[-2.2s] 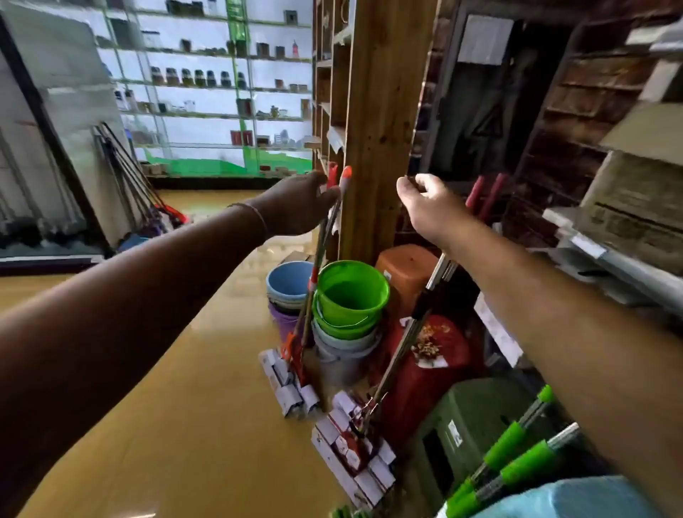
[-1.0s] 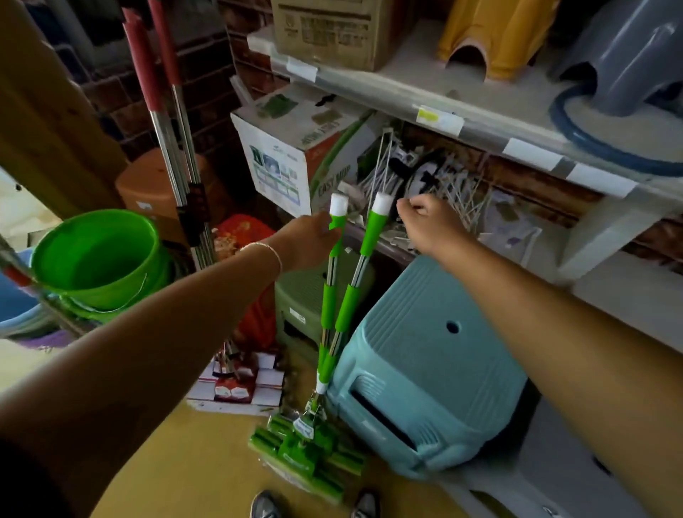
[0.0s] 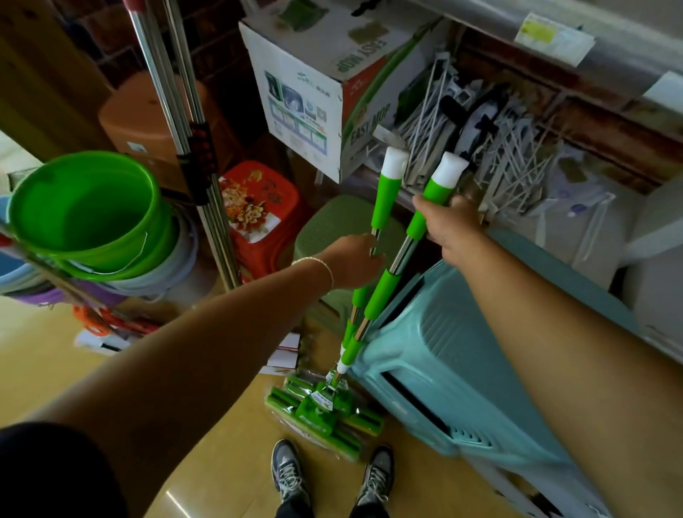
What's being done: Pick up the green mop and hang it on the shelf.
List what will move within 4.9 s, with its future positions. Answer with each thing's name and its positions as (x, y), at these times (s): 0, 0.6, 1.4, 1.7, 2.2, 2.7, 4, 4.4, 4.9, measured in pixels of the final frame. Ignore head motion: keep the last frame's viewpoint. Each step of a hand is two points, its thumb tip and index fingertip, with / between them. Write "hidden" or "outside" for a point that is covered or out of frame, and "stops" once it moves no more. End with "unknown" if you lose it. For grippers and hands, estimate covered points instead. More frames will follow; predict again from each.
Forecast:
green sponge mop: (381, 296) (347, 356) (318, 456) (267, 466) outside outside outside outside hidden
left hand: (380, 252)/(369, 253) (380, 345)/(362, 334) (346, 470)/(332, 487) (274, 483)/(256, 455) outside unknown
right hand: (408, 191)/(422, 205) (353, 285)/(371, 298) (298, 442)/(335, 451) outside unknown

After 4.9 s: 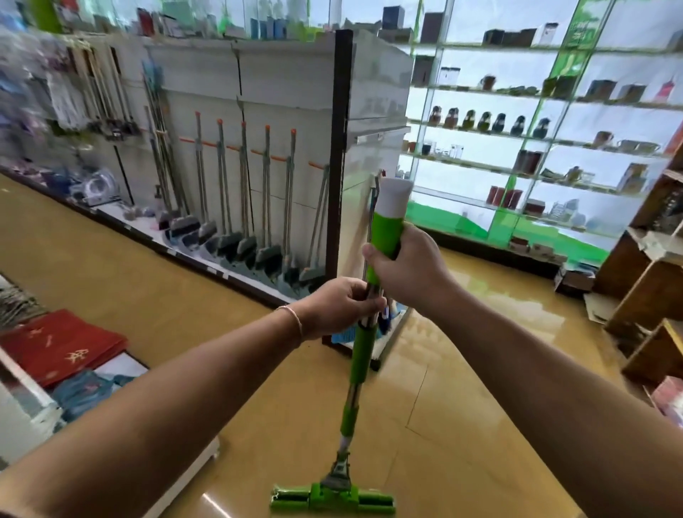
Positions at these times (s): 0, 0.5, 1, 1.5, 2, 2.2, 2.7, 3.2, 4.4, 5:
green sponge mop: (363, 354) (340, 264) (314, 231) (272, 201) (223, 186) (202, 180) (152, 180) (104, 190) (93, 148) (102, 115)
left hand: (384, 300)/(386, 305) (349, 216)/(349, 223) (316, 193)/(318, 199) (271, 167)/(273, 172) (221, 150)/(219, 159) (200, 143)/(198, 153) (146, 140)/(146, 147) (99, 131)/(87, 156) (57, 75)/(60, 84) (72, 38)/(83, 48)
right hand: (363, 244)/(379, 250) (334, 172)/(342, 180) (302, 157)/(308, 161) (256, 136)/(262, 139) (202, 125)/(209, 127) (182, 117)/(188, 121) (125, 113)/(127, 116) (69, 109)/(65, 111) (55, 22)/(35, 30) outside

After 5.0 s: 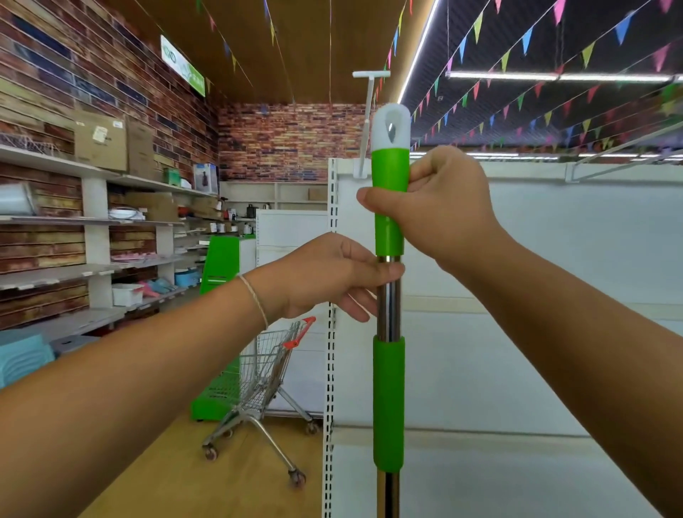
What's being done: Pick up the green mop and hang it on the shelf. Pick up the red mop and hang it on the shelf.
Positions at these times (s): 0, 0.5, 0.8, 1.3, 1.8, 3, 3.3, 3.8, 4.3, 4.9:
green sponge mop: (390, 404) (379, 377) (370, 364) (361, 356) (362, 335) (360, 323) (356, 331) (356, 331) hidden hidden
left hand: (399, 278)/(395, 295) (392, 258)/(378, 271) (385, 253)/(367, 265) (377, 257)/(368, 272) (374, 252)/(365, 266) (315, 315)/(308, 314) (268, 349)/(264, 356) (162, 370)/(158, 373) outside outside
right hand: (354, 189)/(401, 190) (346, 172)/(388, 180) (343, 171)/(380, 182) (340, 192)/(370, 200) (343, 203)/(366, 210) (354, 242)/(361, 244) (310, 280)/(315, 282) (191, 336)/(205, 333) (20, 391)/(51, 392) (3, 393)/(25, 383)

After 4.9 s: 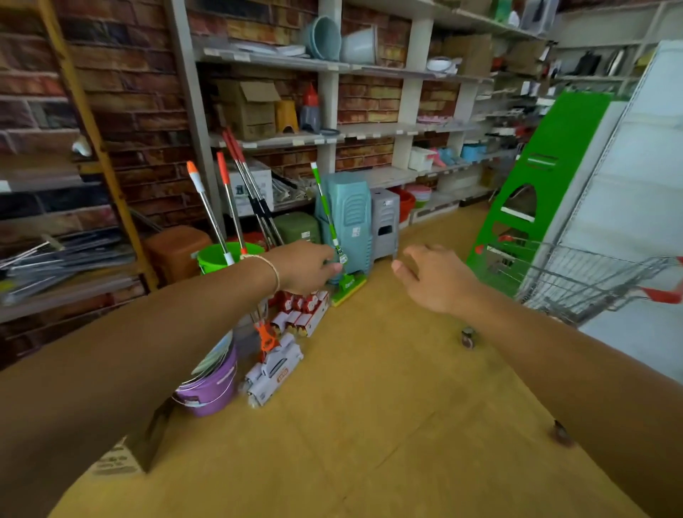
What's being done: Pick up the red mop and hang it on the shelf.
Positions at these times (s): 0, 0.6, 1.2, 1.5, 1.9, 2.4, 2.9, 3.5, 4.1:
left hand: (342, 264)/(330, 266) (381, 191)/(370, 197) (379, 160)/(373, 164) (379, 157)/(373, 163) (396, 159)/(390, 162) (399, 141)/(394, 143) (383, 137)/(379, 140) (350, 136)/(347, 141) (319, 159)/(316, 164)
right hand: (394, 262)/(406, 254) (432, 199)/(441, 195) (413, 161)/(419, 165) (413, 154)/(421, 159) (417, 157)/(423, 160) (420, 142)/(423, 144) (397, 135)/(400, 138) (365, 133)/(368, 134) (329, 157)/(330, 162)

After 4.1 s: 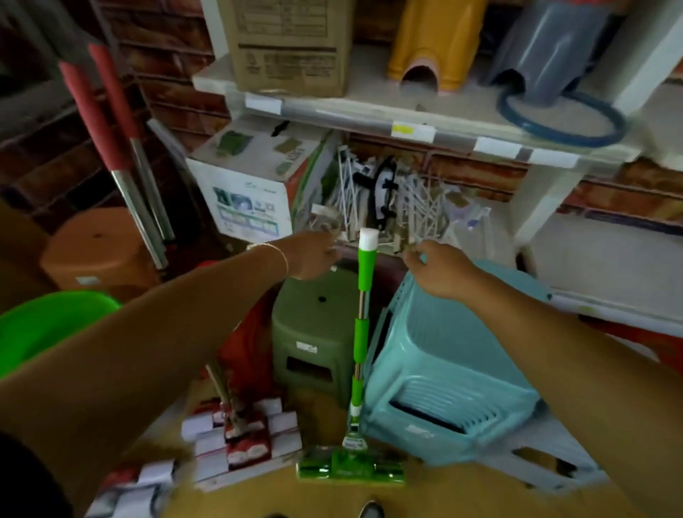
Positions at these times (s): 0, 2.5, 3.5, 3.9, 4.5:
green sponge mop: (361, 340) (359, 459) outside outside hidden
left hand: (340, 251)/(332, 257) (372, 463)/(364, 440) outside unknown
right hand: (405, 251)/(416, 261) (345, 452)/(368, 438) unknown

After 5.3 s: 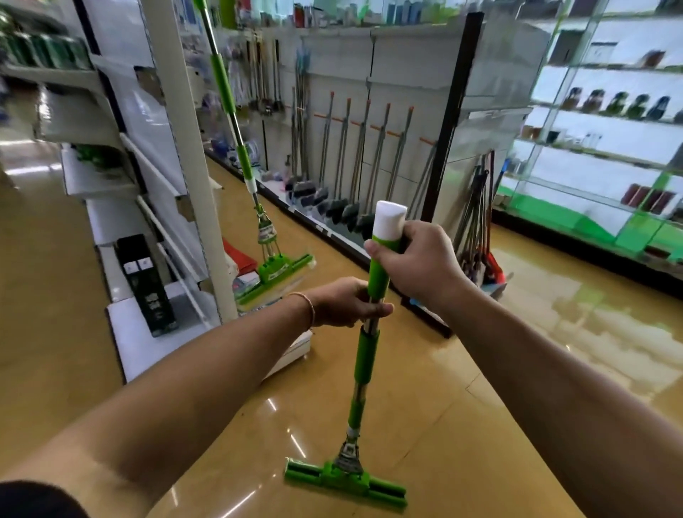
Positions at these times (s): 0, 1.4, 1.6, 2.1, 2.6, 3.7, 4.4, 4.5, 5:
green sponge mop: (366, 357) (407, 209) (407, 197) (390, 180) (366, 160) (350, 157) (347, 147) (346, 142) (329, 121)
left hand: (391, 308)/(379, 314) (419, 189)/(416, 196) (416, 178)/(411, 186) (399, 160)/(394, 169) (373, 142)/(369, 151) (334, 143)/(332, 151) (326, 124)/(322, 133) (325, 116)/(321, 125) (307, 83)/(305, 90)
right hand: (365, 242)/(378, 243) (410, 153)/(415, 155) (407, 144)/(411, 145) (389, 132)/(392, 131) (363, 115)/(365, 114) (326, 116)/(324, 119) (324, 87)/(323, 92) (324, 80)/(325, 85) (310, 45)/(304, 53)

